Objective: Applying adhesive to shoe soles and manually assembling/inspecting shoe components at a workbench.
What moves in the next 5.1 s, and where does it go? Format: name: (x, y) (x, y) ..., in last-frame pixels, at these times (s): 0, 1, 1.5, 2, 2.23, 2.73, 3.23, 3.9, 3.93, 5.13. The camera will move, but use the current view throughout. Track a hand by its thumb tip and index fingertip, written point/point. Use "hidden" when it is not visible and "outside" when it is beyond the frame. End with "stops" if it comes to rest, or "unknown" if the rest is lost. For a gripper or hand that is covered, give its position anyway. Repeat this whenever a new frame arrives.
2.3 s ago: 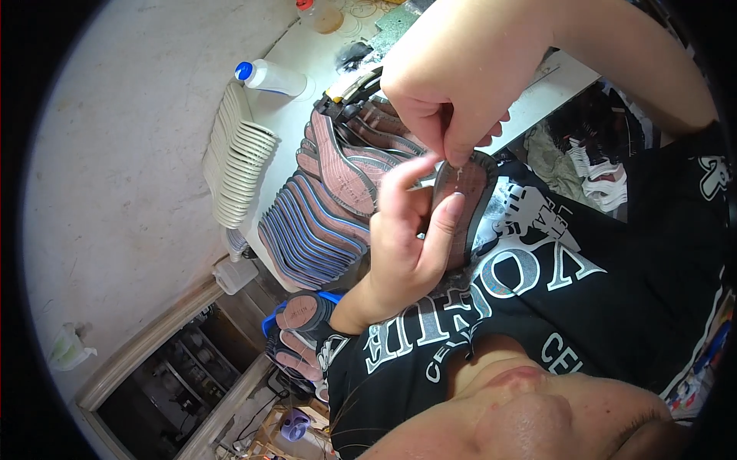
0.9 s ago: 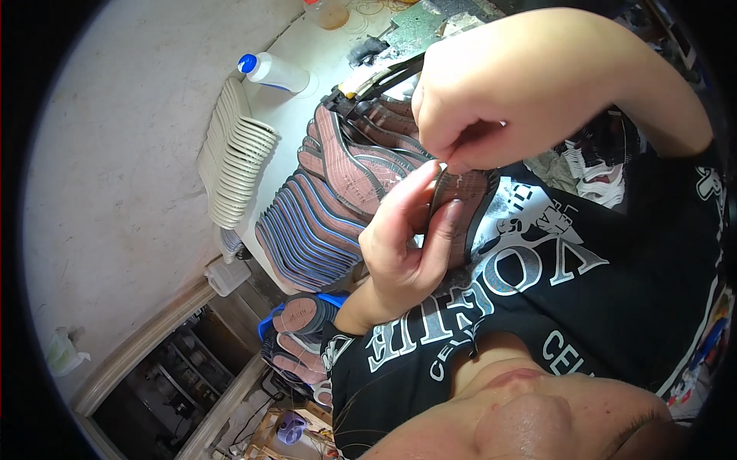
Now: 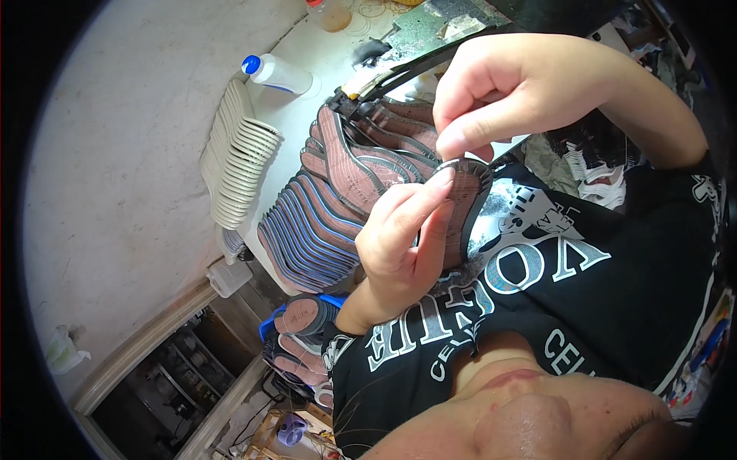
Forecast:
pink insole with dark edging: (458, 213) (365, 161) (314, 104) (337, 151) (343, 155) (372, 129) stops
pink insole with dark edging: hidden hidden hidden hidden (347, 207) (347, 207) (355, 212) (284, 255) (297, 246) (373, 107)
left hand: (444, 207)/(444, 179) (350, 171)/(355, 162) (315, 98)/(314, 100) (287, 199)/(298, 184) (290, 248)/(297, 243) (302, 255)/(290, 251) (327, 220)/(302, 227) (276, 288)/(280, 235) (280, 277)/(283, 230) (349, 70)/(339, 76)
right hand: (454, 161)/(468, 151) (396, 169)/(401, 189) (351, 87)/(335, 120) (371, 194)/(351, 146) (371, 224)/(344, 196) (370, 197)/(363, 185) (366, 216)/(353, 208) (357, 240)/(329, 220) (365, 242)/(334, 220) (417, 144)/(403, 150)

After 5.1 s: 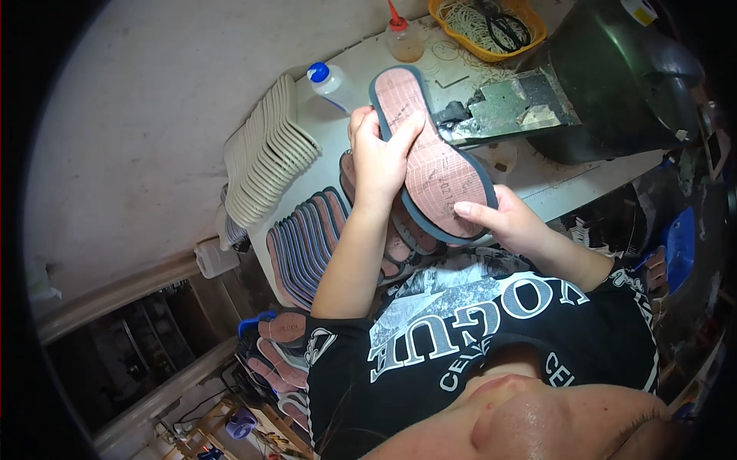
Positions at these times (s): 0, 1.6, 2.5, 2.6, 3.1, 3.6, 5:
pink insole with dark edging: (428, 159) (412, 152) (384, 166) (396, 174) (432, 165) (423, 156) (382, 160)
left hand: (416, 116)/(402, 115) (424, 148)/(425, 126) (403, 126)/(387, 138) (409, 126)/(396, 138) (420, 145)/(397, 158) (397, 115)/(378, 138) (407, 141)/(391, 145)
right hand: (460, 207)/(442, 205) (436, 160)/(416, 174) (429, 130)/(414, 135) (428, 137)/(416, 135) (437, 152)/(437, 158) (441, 205)/(434, 218) (431, 134)/(417, 150)

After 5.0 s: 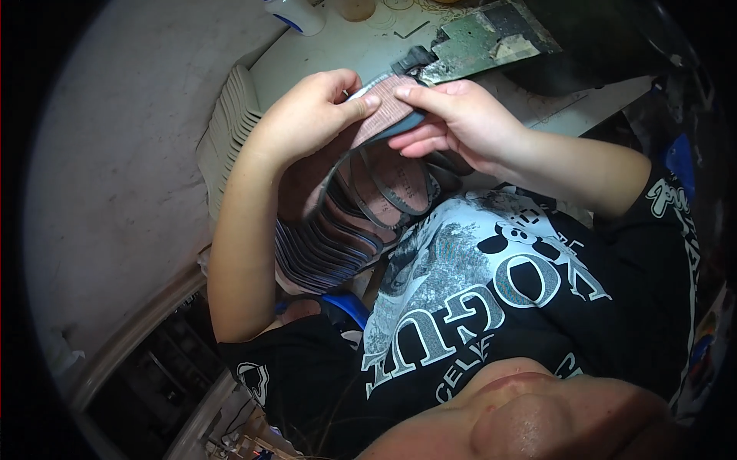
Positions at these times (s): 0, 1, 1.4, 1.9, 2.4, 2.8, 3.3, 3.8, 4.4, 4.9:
pink insole with dark edging: (351, 132) (411, 142) (252, 221) (315, 232) (317, 196) (359, 195) stops
pink insole with dark edging: hidden hidden hidden hidden hidden (345, 205) (298, 163) (372, 158) (338, 129) (383, 100)
left hand: (376, 103)/(359, 112) (381, 96)/(366, 138) (289, 119)/(327, 128) (346, 196)/(332, 202) (353, 197)/(329, 195) (337, 205)/(330, 209) (332, 190)/(329, 204) (350, 145)/(355, 113) (322, 80)/(304, 73) (353, 43)/(342, 51)
right hand: (404, 89)/(391, 111) (468, 158)/(456, 163) (401, 259)/(434, 238) (400, 232)/(416, 212) (396, 188)/(391, 183) (395, 193)/(389, 186) (378, 230)/(332, 198) (403, 171)/(389, 188) (401, 162)/(386, 162) (435, 149)/(426, 155)

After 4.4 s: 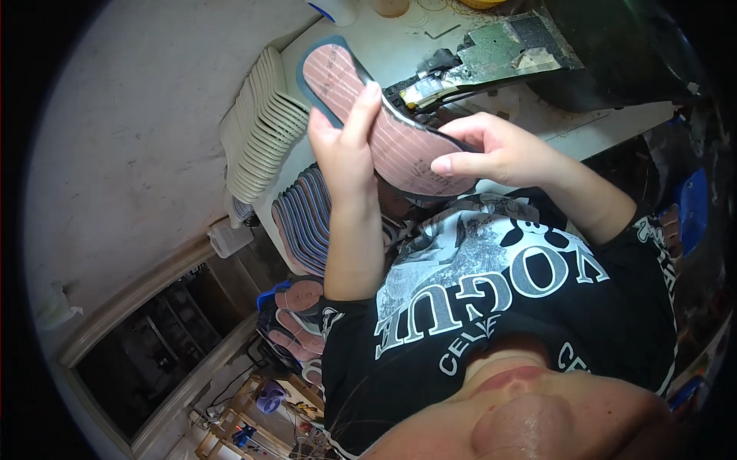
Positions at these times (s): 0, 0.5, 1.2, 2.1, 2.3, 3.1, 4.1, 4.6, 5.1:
pink insole with dark edging: (386, 129) (423, 110) (416, 123) (384, 120) (373, 120) (410, 121) (407, 89) (394, 129) (429, 150)
left hand: (378, 85)/(360, 75) (404, 54)/(391, 59) (418, 120)/(413, 84) (396, 98)/(378, 95) (386, 91)/(364, 97) (390, 89)/(366, 104) (374, 84)/(408, 72) (417, 104)/(398, 106) (407, 93)/(392, 124)
right hand: (436, 165)/(421, 164) (463, 159)/(453, 163) (440, 140)/(423, 151) (435, 100)/(423, 124) (423, 87)/(413, 102) (407, 103)/(414, 113) (431, 109)/(409, 133) (451, 98)/(424, 118) (434, 109)/(422, 127)

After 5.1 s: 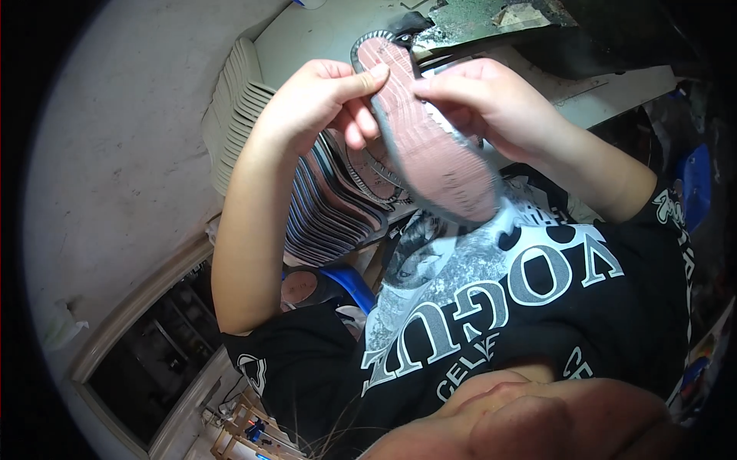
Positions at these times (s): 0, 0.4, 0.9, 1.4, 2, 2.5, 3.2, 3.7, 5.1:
pink insole with dark edging: (420, 132) (424, 109) (340, 147) (340, 152) (347, 189) stops
pink insole with dark edging: hidden hidden hidden (343, 176) (319, 169) (405, 136) (376, 93) (392, 85) (348, 111)
left hand: (389, 69)/(375, 106) (385, 64)/(364, 106) (297, 140)/(315, 146) (345, 168)/(331, 173) (372, 202)/(363, 213) (391, 128)/(375, 90) (346, 34)/(323, 36) (365, 16)/(350, 32) (362, 63)/(346, 83)
right hand: (421, 83)/(410, 107) (480, 127)/(465, 142) (394, 200)/(423, 192) (406, 196)/(383, 183) (389, 250)/(348, 192) (446, 173)/(417, 182) (429, 127)/(412, 132) (435, 139)/(421, 155) (387, 58)/(383, 82)

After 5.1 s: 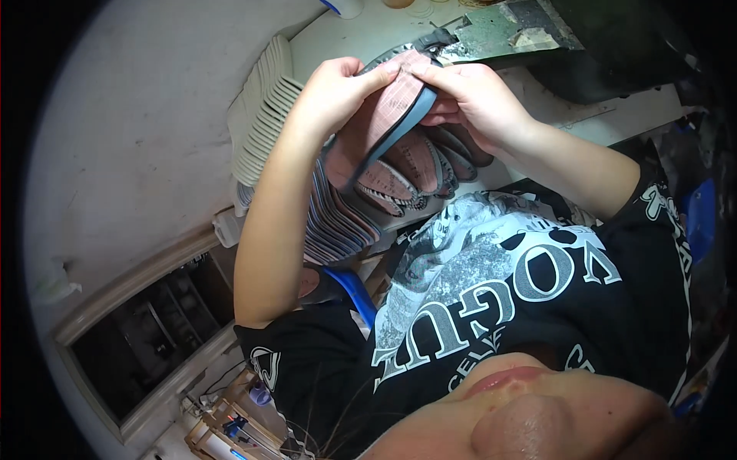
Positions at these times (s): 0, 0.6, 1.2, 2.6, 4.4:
pink insole with dark edging: (378, 115) (411, 116) (428, 103) (384, 142) (382, 163)
left hand: (395, 72)/(377, 89) (393, 79)/(375, 102) (392, 47)/(371, 73) (415, 104)/(398, 121) (321, 145)/(297, 145)
right hand: (420, 70)/(413, 93) (415, 92)/(414, 107) (450, 144)/(442, 160) (447, 87)/(427, 110) (414, 191)/(450, 182)

